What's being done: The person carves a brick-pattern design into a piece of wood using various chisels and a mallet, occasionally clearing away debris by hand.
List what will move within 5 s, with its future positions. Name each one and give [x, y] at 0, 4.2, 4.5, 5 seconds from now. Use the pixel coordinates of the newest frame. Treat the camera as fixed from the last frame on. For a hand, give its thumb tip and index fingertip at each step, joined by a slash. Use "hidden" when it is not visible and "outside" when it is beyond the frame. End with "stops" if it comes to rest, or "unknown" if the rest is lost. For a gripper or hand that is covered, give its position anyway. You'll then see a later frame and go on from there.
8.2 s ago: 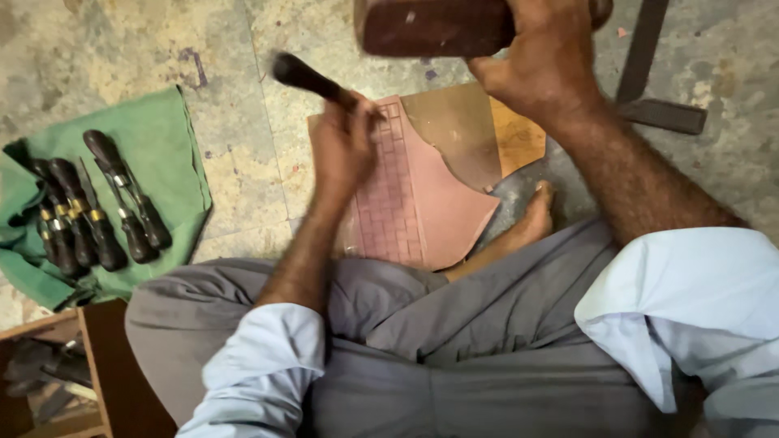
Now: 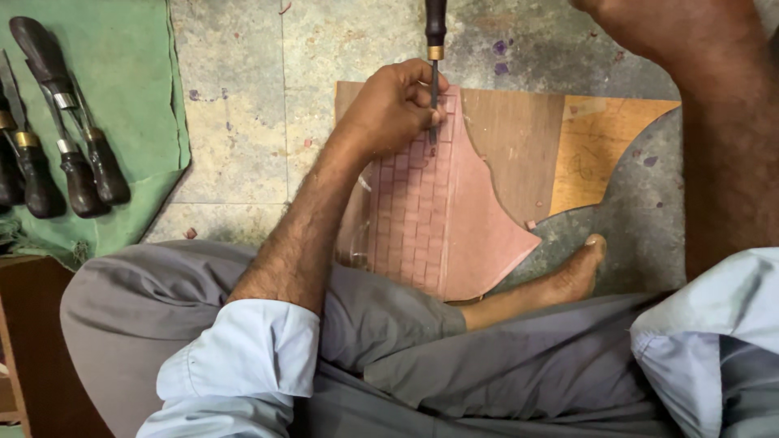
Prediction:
dark-handled chisel with brass ferrule: [436, 52] [447, 69] [436, 59] [437, 64]
left hand: [442, 110]/[445, 92] [438, 124]/[445, 112] stops

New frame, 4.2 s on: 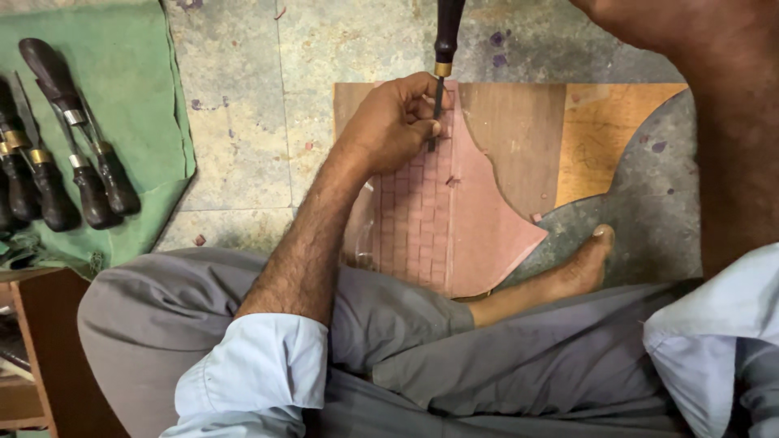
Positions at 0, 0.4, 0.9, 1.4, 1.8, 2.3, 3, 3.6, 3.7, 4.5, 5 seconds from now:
dark-handled chisel with brass ferrule: [443, 67] [432, 57] [433, 63] [433, 70] [406, 48] [359, 74] [352, 80] [361, 86] [357, 82] [380, 103] [382, 106]
left hand: [435, 124]/[442, 111] [434, 117]/[439, 104] [434, 120]/[439, 109] [436, 132]/[440, 122] [428, 105]/[425, 92] [415, 112]/[405, 104] [393, 109]/[390, 103] [393, 115]/[388, 113] [399, 118]/[392, 110] [398, 114]/[395, 110] [404, 115]/[397, 115]

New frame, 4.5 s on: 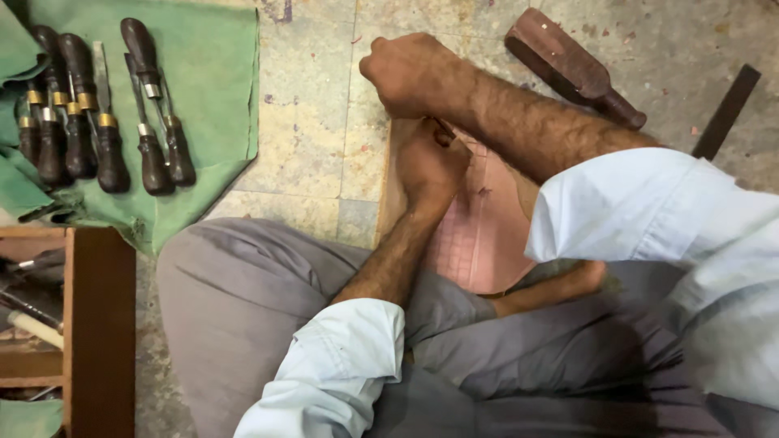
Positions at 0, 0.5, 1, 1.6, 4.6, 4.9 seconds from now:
dark-handled chisel with brass ferrule: [438, 125] [438, 129] [464, 108] [630, 145] [587, 139] [613, 140]
left hand: [450, 136]/[447, 134] [453, 138]/[446, 138] [456, 147]/[451, 134] [471, 161]/[453, 130] unknown
right hand: [393, 91]/[383, 77] [402, 92]/[401, 95] [447, 79]/[447, 71] [670, 134]/[668, 152] [620, 140]/[612, 141] [644, 133]/[627, 134]

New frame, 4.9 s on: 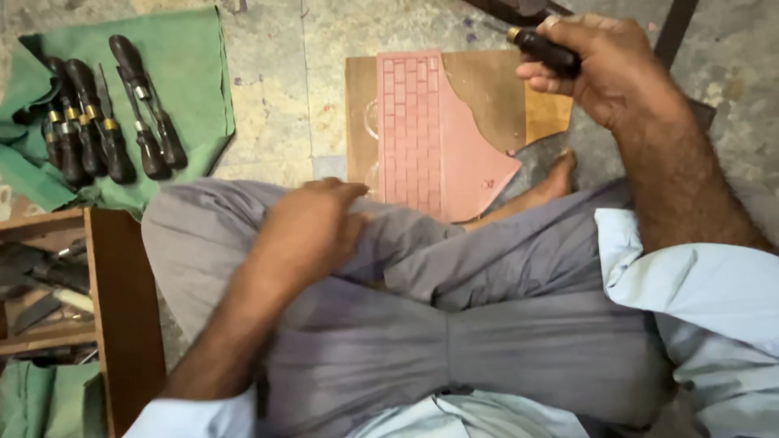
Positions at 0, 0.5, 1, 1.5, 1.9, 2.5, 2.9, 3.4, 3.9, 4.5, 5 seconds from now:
dark-handled chisel with brass ferrule: [528, 43] [505, 36] [503, 41] [501, 39] [464, 60] [447, 17] [374, 27] [397, 39] [409, 40] hidden hidden
wooden mallet: [517, 7] [517, 7] [517, 7] [517, 7] [517, 7] [517, 7] [507, 10] outside outside outside outside
left hand: [367, 216]/[363, 194] [502, 215]/[467, 188] [492, 223]/[497, 202] [447, 182]/[417, 134] [386, 77]/[385, 65] [422, 57]/[426, 66] [413, 64]/[410, 59] [422, 76]/[423, 72] [420, 81]/[424, 74] [423, 97]/[432, 83] [424, 93]/[431, 84]
right hand: [553, 24]/[543, 33] [528, 20]/[521, 30] [524, 26]/[520, 35] [521, 28]/[515, 38] [489, 47]/[488, 47] outside [515, 54]/[540, 14] [532, 0]/[537, 3] outside outside outside

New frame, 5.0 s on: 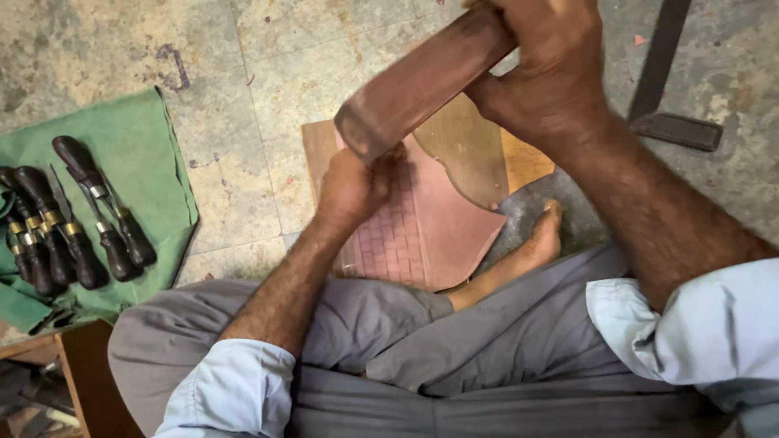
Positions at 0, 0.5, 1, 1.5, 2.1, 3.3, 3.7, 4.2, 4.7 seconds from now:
dark-handled chisel with brass ferrule: hidden hidden hidden hidden [182, 79] [253, 75] [244, 84] [241, 85] [298, 92]
wooden mallet: [441, 71] [443, 79] [449, 68] [432, 78] [465, 80] [461, 85] [459, 84] [394, 104] [394, 104]
left hand: [389, 158]/[396, 146] [392, 164]/[388, 155] [387, 160]/[395, 153] [391, 163]/[399, 148] [275, 76]/[268, 69] [320, 92]/[313, 82] [306, 87]/[298, 79] [302, 88]/[295, 81] [308, 90]/[308, 89]
right hand: [468, 59]/[481, 15] [479, 55]/[484, 13] [475, 47]/[490, 3] [469, 54]/[478, 13] [481, 131]/[500, 80] [496, 134]/[514, 85] [496, 133]/[514, 85] [455, 144]/[476, 122] [490, 397]/[466, 337]

